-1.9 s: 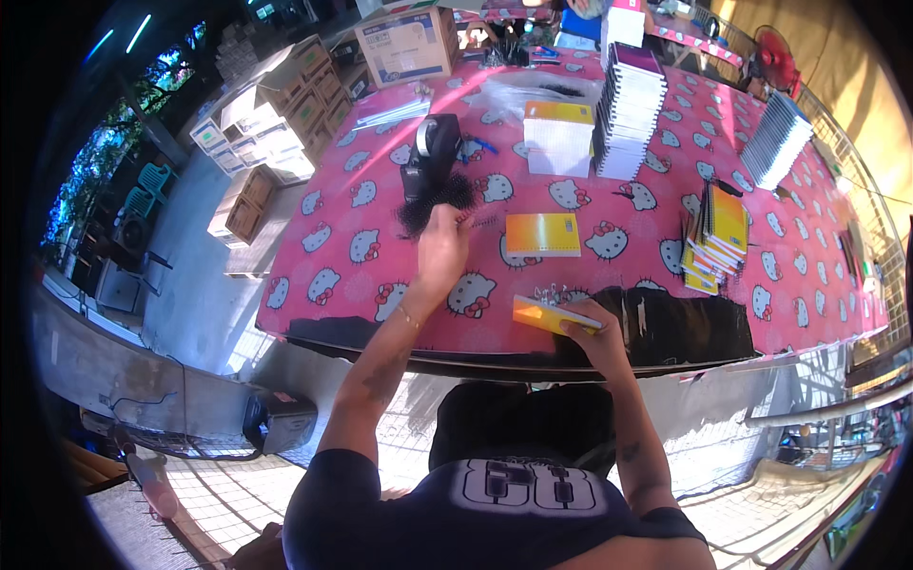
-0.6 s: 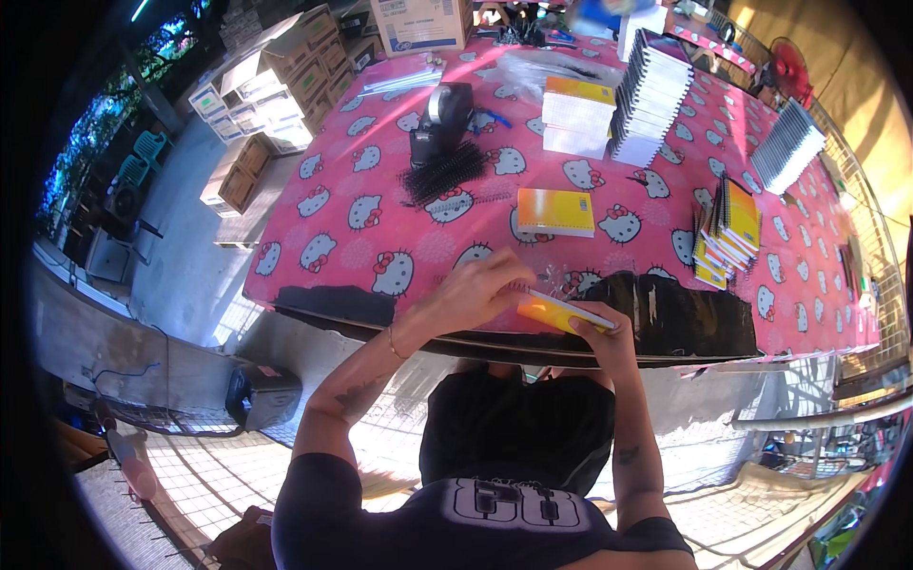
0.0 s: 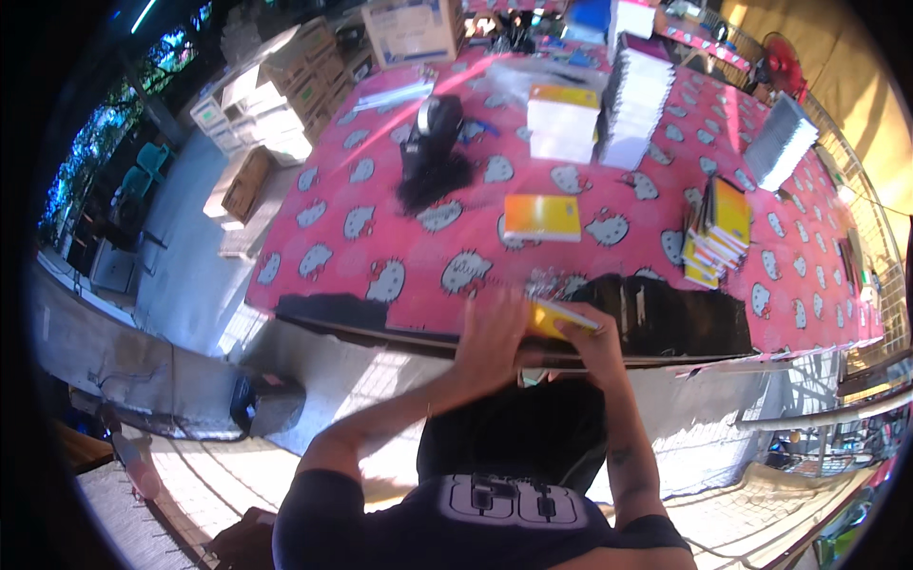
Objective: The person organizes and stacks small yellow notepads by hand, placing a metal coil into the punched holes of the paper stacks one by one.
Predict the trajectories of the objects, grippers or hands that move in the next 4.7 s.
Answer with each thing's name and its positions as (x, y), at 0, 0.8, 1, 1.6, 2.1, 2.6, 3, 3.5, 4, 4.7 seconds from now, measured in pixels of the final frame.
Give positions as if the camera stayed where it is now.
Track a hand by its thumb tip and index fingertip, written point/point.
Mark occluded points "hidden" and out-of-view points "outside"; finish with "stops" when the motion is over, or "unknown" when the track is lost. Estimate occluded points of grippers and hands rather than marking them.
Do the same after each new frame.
small yellow notepad: (556, 318) (541, 309) (537, 308) (545, 312) (567, 320) (566, 331) (565, 329) (564, 329) (568, 333) (734, 222)
black metal spiral coil: (522, 296) (533, 301) (515, 290) hidden hidden hidden (579, 317) (578, 317) hidden hidden
left hand: (536, 344)/(520, 291) (558, 359)/(556, 309) (563, 361)/(560, 310) (570, 341)/(571, 300) (564, 328)/(567, 300) (567, 323)/(568, 306) (570, 322)/(571, 307) (567, 321)/(571, 307) (563, 327)/(568, 312) (695, 197)/(693, 180)
right hand: (557, 327)/(555, 314) (554, 325)/(548, 308) (552, 328)/(545, 310) (557, 329)/(552, 319) (559, 328)/(558, 313) (581, 328)/(583, 312) (578, 329)/(579, 313) (580, 330)/(578, 314) (585, 327)/(585, 319) (749, 211)/(760, 211)

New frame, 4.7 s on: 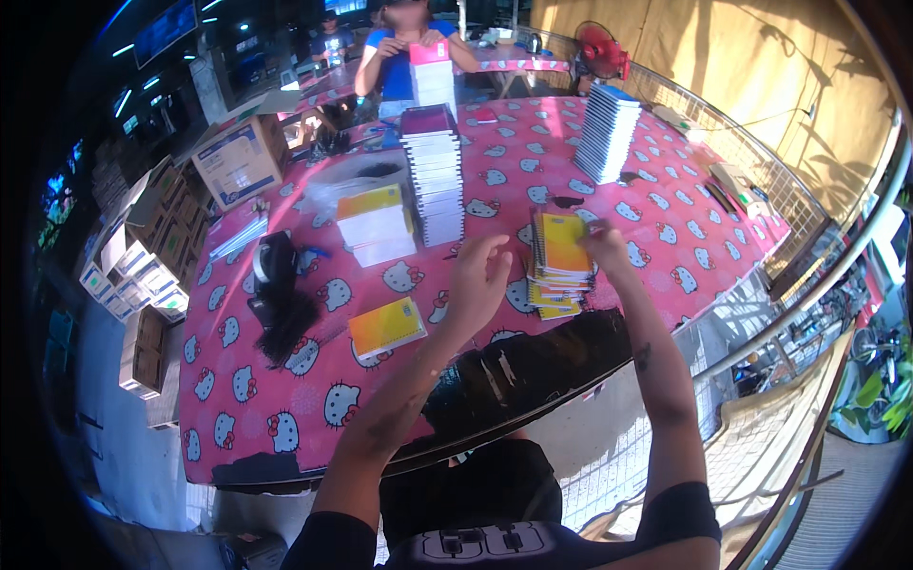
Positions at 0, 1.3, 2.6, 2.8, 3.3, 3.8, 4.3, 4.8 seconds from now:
stack of spiral-bound yellow notepads: (559, 268) (572, 345) (553, 356) (557, 357) (558, 355) (551, 358) (542, 284) (535, 282)
left hand: (501, 255)/(496, 238) (521, 301)/(544, 302) (534, 303)/(553, 311) (562, 280)/(570, 270) (582, 303)/(582, 263) (526, 272)/(559, 288) (516, 264)/(524, 263) (522, 257)/(526, 263)
right hand: (574, 226)/(588, 216) (547, 382)/(631, 340) (514, 394)/(604, 364) (516, 393)/(603, 362) (517, 389)/(606, 361) (514, 398)/(601, 360) (560, 255)/(537, 262) (545, 248)/(534, 262)

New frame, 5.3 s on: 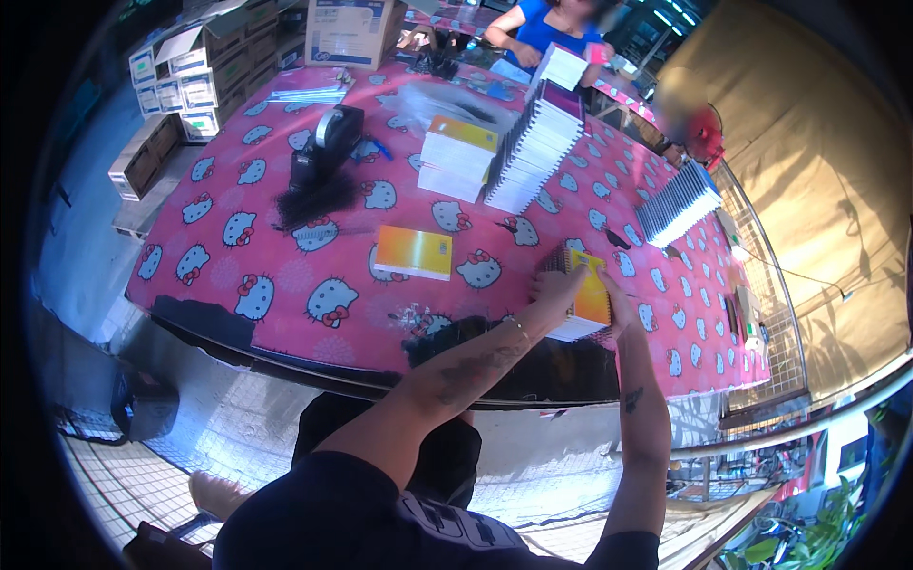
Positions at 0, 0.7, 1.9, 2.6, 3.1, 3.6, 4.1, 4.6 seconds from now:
small yellow notepad: (414, 251) (408, 249) hidden (414, 345) (406, 346) (410, 347) (414, 350) (419, 350)
black metal spiral coil: hidden hidden (371, 313) (369, 312) (374, 319) (396, 327) hidden hidden
left hand: (587, 270)/(542, 279) (415, 279)/(422, 255) (369, 321)/(373, 307) (370, 323)/(381, 304) (374, 328)/(389, 300) (390, 373)/(378, 319) (397, 370)/(388, 317) (418, 382)/(429, 333)
right hand: (599, 272)/(580, 276) (574, 322)/(585, 290) unknown

